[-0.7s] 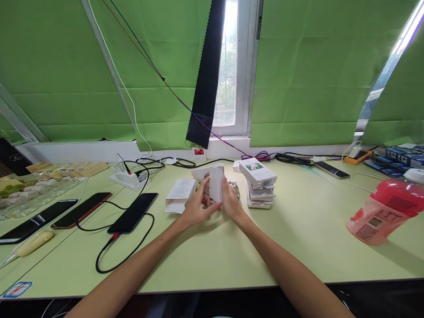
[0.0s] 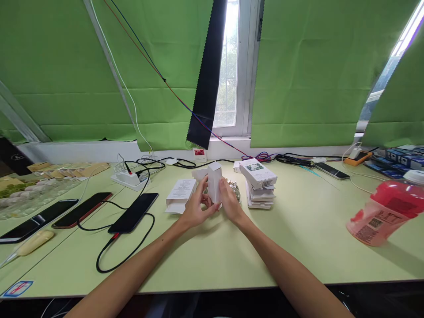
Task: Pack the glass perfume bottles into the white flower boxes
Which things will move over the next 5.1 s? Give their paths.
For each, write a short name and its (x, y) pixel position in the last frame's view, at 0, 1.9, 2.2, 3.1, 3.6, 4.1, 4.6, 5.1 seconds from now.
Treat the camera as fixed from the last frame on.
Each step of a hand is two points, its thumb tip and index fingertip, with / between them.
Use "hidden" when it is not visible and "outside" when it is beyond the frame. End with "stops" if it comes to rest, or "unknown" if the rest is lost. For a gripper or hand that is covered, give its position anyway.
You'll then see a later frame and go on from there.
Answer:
right hand: (221, 178)/(210, 175) (228, 176)/(211, 184) (228, 176)/(210, 185) (228, 175)/(212, 187) (227, 176)/(213, 187) (222, 178)/(210, 182) (211, 186)/(209, 185) (212, 185)/(210, 186)

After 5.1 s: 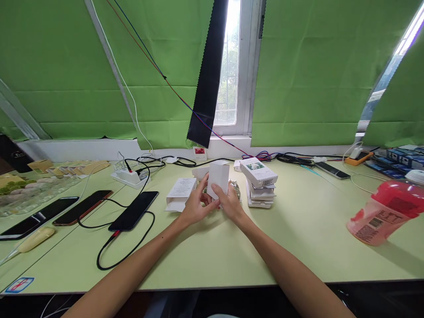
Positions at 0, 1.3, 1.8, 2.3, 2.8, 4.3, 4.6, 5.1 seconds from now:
right hand: (212, 183)/(210, 185) (213, 182)/(210, 184) (213, 182)/(211, 184) (213, 182)/(211, 184) (214, 182)/(211, 183) (213, 183)/(211, 184) (213, 184)/(213, 178) (216, 181)/(219, 176)

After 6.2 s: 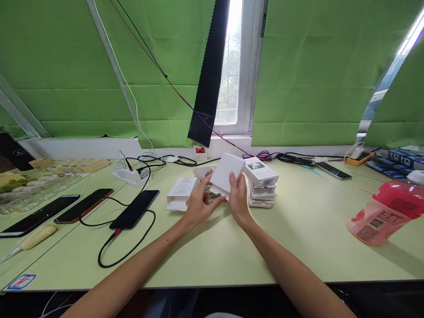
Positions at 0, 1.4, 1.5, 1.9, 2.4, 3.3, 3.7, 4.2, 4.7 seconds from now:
left hand: (223, 196)/(213, 174) (220, 195)/(216, 178) (220, 194)/(216, 178) (220, 193)/(215, 178) (220, 192)/(215, 180) (220, 191)/(216, 184) (220, 191)/(216, 185) stops
right hand: (232, 172)/(230, 176) (232, 172)/(230, 176) (232, 172)/(230, 176) (231, 172)/(230, 177) (230, 171)/(228, 178) (226, 172)/(227, 180) stops

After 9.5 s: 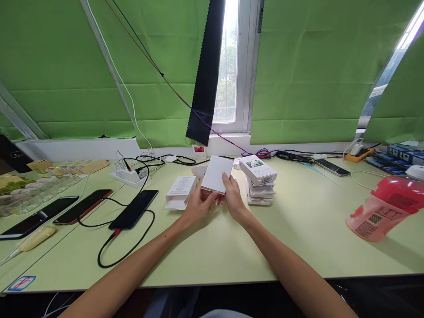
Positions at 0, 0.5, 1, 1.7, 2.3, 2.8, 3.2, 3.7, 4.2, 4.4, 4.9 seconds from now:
small white cardboard box: (217, 175) (216, 173) (214, 173) (209, 170) (204, 177) (205, 178) (206, 179) (208, 182) (206, 180) stops
left hand: (219, 190)/(216, 183) (215, 184)/(213, 182) (209, 181)/(212, 190) (206, 184)/(192, 172) (210, 189)/(198, 172) (207, 187)/(195, 172) (209, 189)/(199, 173) (214, 193)/(207, 177) (212, 190)/(203, 174) stops
right hand: (221, 171)/(220, 179) (223, 167)/(213, 178) (218, 171)/(210, 180) (212, 182)/(213, 176) (218, 187)/(211, 171) (213, 188)/(210, 173) (214, 189)/(214, 170) (214, 193)/(221, 167) (216, 191)/(215, 173) (215, 190)/(213, 173) (213, 189)/(211, 172)

